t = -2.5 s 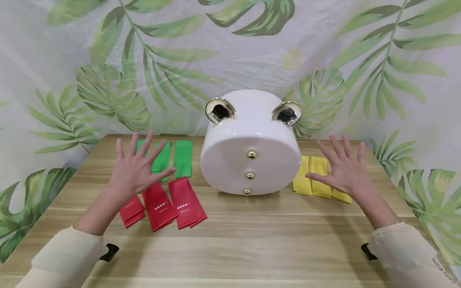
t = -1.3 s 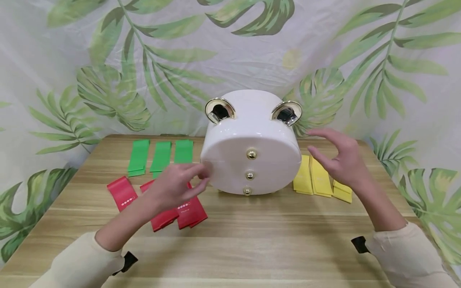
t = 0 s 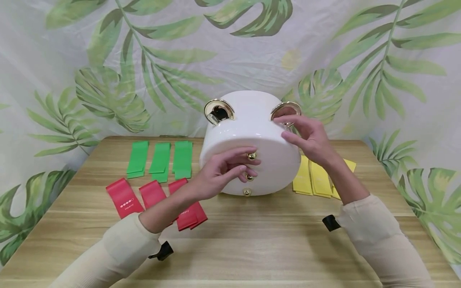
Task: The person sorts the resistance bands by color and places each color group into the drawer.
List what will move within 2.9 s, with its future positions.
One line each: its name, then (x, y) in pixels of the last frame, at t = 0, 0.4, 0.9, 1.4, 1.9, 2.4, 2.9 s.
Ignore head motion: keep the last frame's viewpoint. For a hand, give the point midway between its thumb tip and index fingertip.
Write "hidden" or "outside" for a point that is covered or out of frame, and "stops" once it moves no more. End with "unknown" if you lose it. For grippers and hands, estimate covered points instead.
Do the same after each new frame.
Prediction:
white drawer with gold knob: (252, 152) (252, 152) (252, 155) (253, 162) (253, 167) (252, 170) (252, 172)
left hand: (239, 159) (239, 161) (240, 167) (242, 181) (242, 187) (242, 195) (242, 199)

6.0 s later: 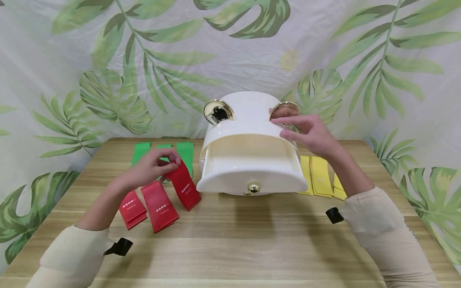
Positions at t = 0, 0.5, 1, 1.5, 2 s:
red resistance band: hidden (182, 163) (179, 147) (187, 136) (211, 136)

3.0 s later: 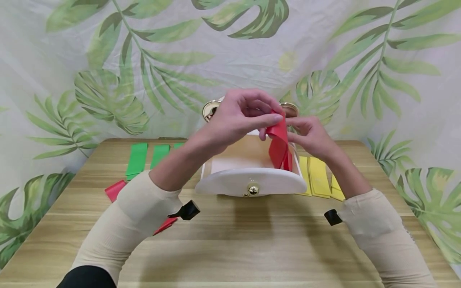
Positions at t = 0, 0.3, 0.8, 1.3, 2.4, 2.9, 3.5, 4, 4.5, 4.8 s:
red resistance band: hidden (287, 143) (284, 153) (260, 161) (252, 162) stops
red resistance band: (166, 226) (166, 226) (166, 226) (166, 226) (166, 226) (166, 226) (166, 226) (166, 226) (166, 226) (157, 209)

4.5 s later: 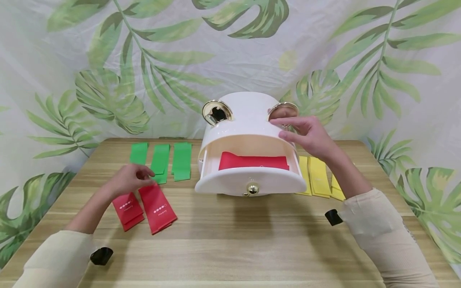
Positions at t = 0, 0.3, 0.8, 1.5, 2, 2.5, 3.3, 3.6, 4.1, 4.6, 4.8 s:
red resistance band: (157, 208) (157, 208) (157, 207) (157, 205) (158, 203) (163, 197) (169, 189) (169, 185) (173, 179) (178, 171) (179, 170)
left hand: (144, 180) (143, 184) (140, 186) (141, 182) (145, 179) (151, 177) (156, 172) (158, 169) (159, 162) (163, 154) (164, 152)

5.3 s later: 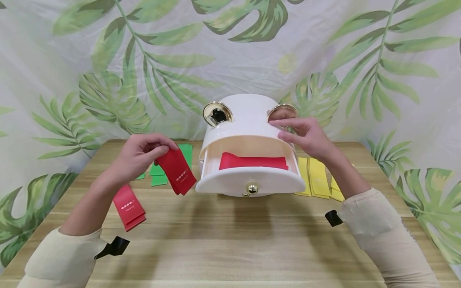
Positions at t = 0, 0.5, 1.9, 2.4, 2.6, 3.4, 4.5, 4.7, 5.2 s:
red resistance band: (177, 170) (178, 167) (218, 131) (260, 137) (273, 141) (291, 148) (260, 155) (257, 157) (251, 161)
left hand: (162, 149) (160, 142) (199, 101) (249, 111) (263, 116) (285, 123) (241, 142) (236, 144) (224, 150)

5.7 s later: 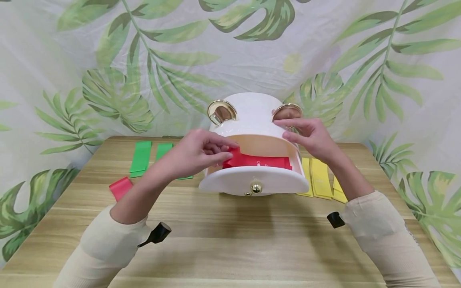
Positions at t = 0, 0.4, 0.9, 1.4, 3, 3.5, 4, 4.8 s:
red resistance band: (120, 189) (120, 189) (120, 189) (120, 189) (120, 189) (127, 195) (133, 200) (152, 184)
left hand: (222, 155) (216, 156) (201, 155) (188, 152) (121, 169) unknown

